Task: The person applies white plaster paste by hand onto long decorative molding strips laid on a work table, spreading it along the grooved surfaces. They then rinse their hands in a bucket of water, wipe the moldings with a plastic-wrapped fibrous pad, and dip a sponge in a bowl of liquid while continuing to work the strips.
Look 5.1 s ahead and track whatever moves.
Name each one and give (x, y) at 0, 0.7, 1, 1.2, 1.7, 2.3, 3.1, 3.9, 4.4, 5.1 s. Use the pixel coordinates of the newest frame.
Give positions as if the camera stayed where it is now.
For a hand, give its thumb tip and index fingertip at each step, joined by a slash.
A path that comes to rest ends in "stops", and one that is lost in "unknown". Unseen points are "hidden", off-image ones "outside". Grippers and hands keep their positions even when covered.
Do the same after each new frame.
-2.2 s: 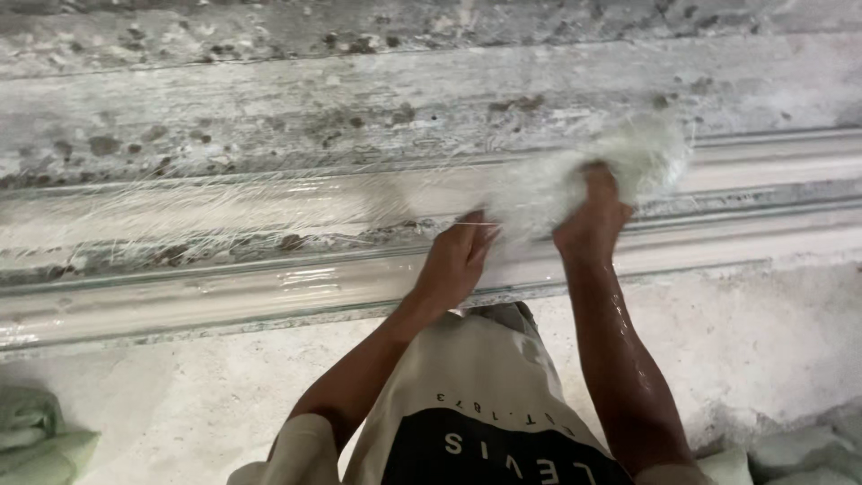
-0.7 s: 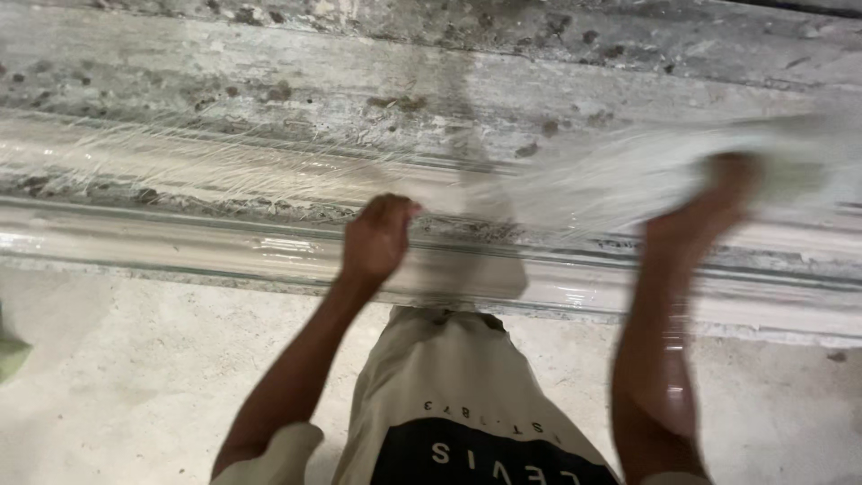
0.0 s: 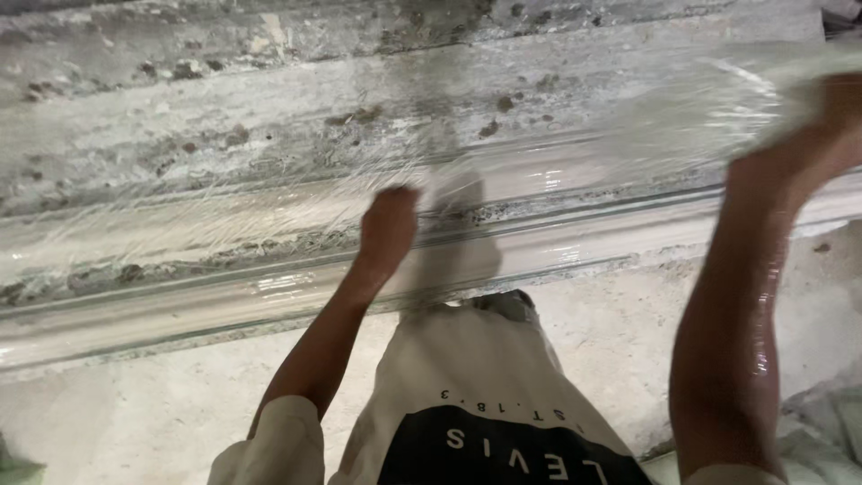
bundle of white fiberglass strands: (741, 108) (831, 114) (722, 148) outside outside outside outside outside outside outside
left hand: (414, 199)/(409, 188) (469, 193)/(456, 178) (617, 201)/(615, 193) (553, 179)/(543, 180) (611, 181)/(606, 179) (655, 171)/(652, 169) (672, 163)/(653, 155) (782, 168)/(775, 158) (804, 143)/(786, 132) outside/(854, 132)
right hand: (842, 103)/(814, 92) outside/(857, 91) (746, 129)/(730, 116) outside outside outside outside outside outside outside

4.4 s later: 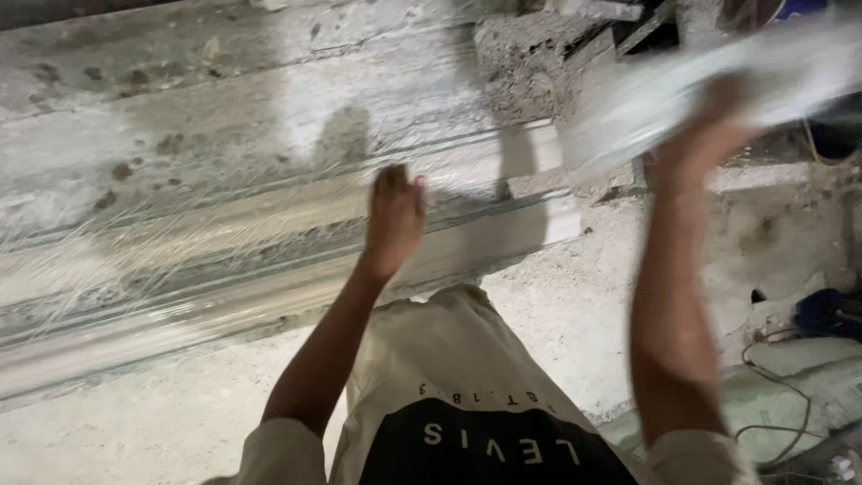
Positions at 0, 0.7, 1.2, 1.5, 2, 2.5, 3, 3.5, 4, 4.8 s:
bundle of white fiberglass strands: (714, 92) (761, 118) (846, 104) (668, 148) (848, 96) (654, 38) (555, 70) (188, 143) outside outside
left hand: (428, 184)/(414, 172) (516, 169)/(515, 160) (502, 164)/(493, 154) (566, 165)/(560, 155) (504, 149)/(487, 128) (414, 176)/(418, 173) (205, 211)/(206, 203) outside outside outside
right hand: (718, 92)/(743, 80) (779, 108)/(780, 98) outside (707, 137)/(715, 129) outside (703, 27)/(674, 13) (586, 32)/(565, 3) (168, 107)/(161, 84) outside outside

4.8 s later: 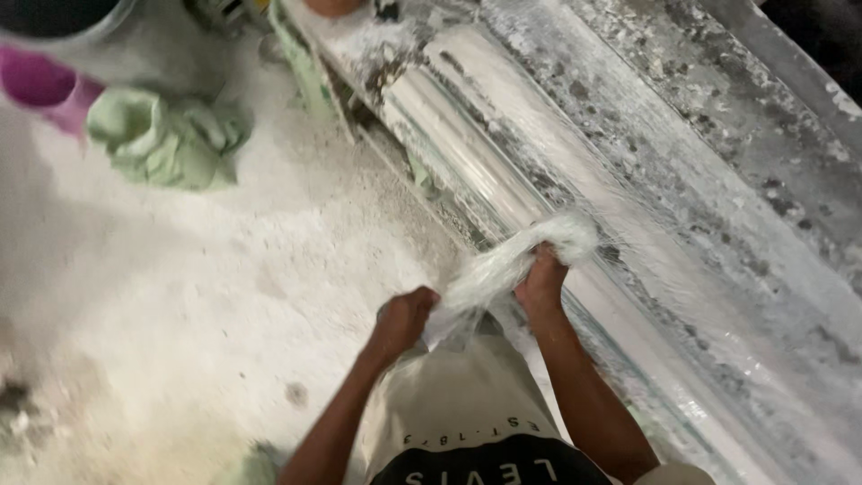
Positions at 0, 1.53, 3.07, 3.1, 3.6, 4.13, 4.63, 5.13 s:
bundle of white fiberglass strands: (519, 256) (661, 331) (635, 339) (621, 330) (737, 405) outside outside outside
left hand: (432, 297)/(433, 300) (388, 93)/(393, 87) (533, 263)/(547, 240) (532, 271)/(547, 254) (542, 270)/(557, 254) (564, 292)/(570, 270) (599, 334)/(601, 333) (662, 425)/(667, 426)
right hand: (549, 233)/(552, 224) (673, 339)/(684, 316) (671, 345)/(685, 332) (667, 341)/(677, 326) (771, 427)/(759, 394) outside outside outside

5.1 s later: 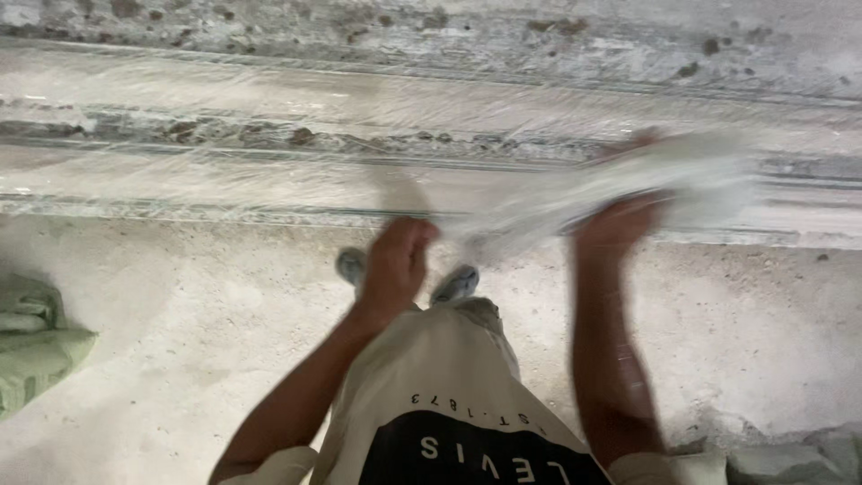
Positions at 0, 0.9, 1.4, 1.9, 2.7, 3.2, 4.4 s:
bundle of white fiberglass strands: (626, 182) (831, 231) outside outside outside outside outside
left hand: (426, 238)/(432, 233) (518, 215)/(513, 186) (530, 211)/(517, 201) (604, 220)/(601, 216) (664, 223)/(644, 197) (732, 234)/(735, 229) (818, 239)/(816, 235)
right hand: (674, 195)/(654, 148) outside outside outside outside outside outside

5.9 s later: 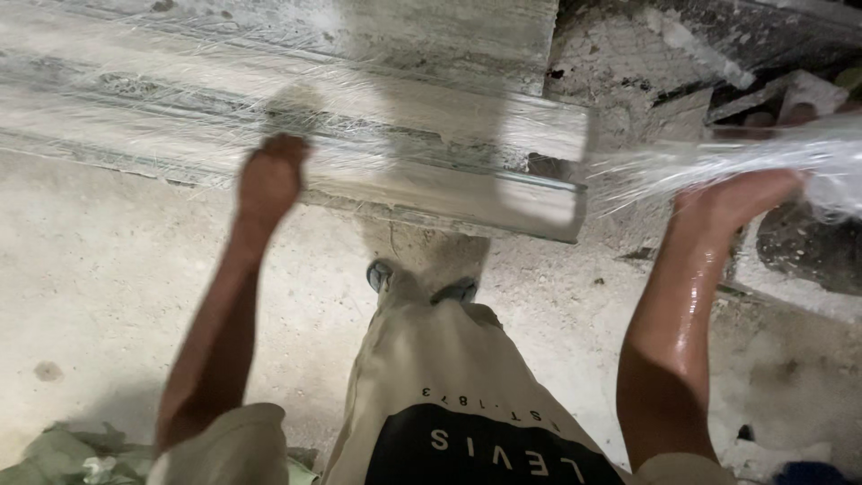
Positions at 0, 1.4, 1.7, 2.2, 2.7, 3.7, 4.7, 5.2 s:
bundle of white fiberglass strands: (754, 159) (808, 212) (680, 242) outside (666, 257) (680, 257) (658, 142) (275, 48)
left hand: (296, 160)/(301, 153) (470, 209)/(470, 206) (511, 227)/(512, 205) (531, 212)/(526, 213) (553, 249)/(563, 221) (580, 247)/(584, 223) (254, 143)/(256, 136) (76, 87)/(83, 79)
right hand: (811, 159)/(789, 127) (845, 202)/(827, 177) (703, 235)/(693, 205) outside (699, 249)/(693, 223) (706, 240)/(702, 215) (670, 112)/(654, 99) outside

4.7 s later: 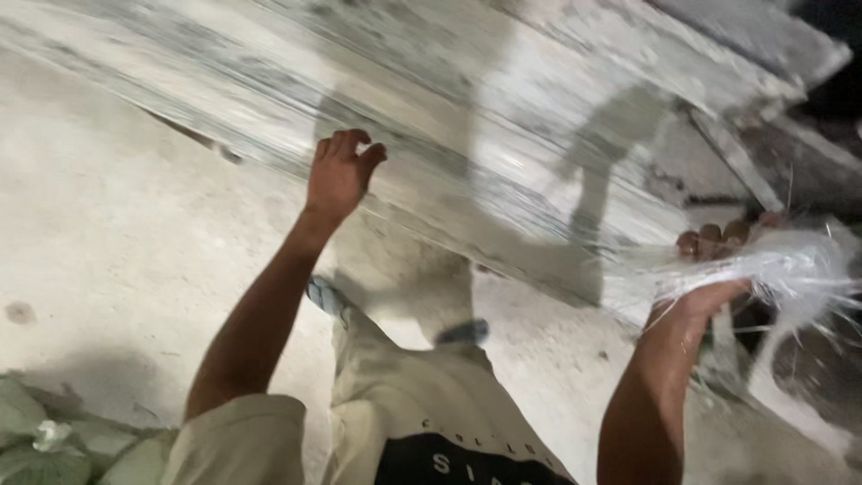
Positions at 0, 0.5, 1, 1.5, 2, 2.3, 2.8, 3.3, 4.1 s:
bundle of white fiberglass strands: (754, 263) (466, 99) outside outside outside outside outside outside hidden
left hand: (377, 161)/(380, 155) (226, 66)/(232, 60) outside outside outside outside outside outside outside
right hand: (771, 240)/(759, 226) (475, 45)/(470, 34) outside outside outside outside outside outside outside

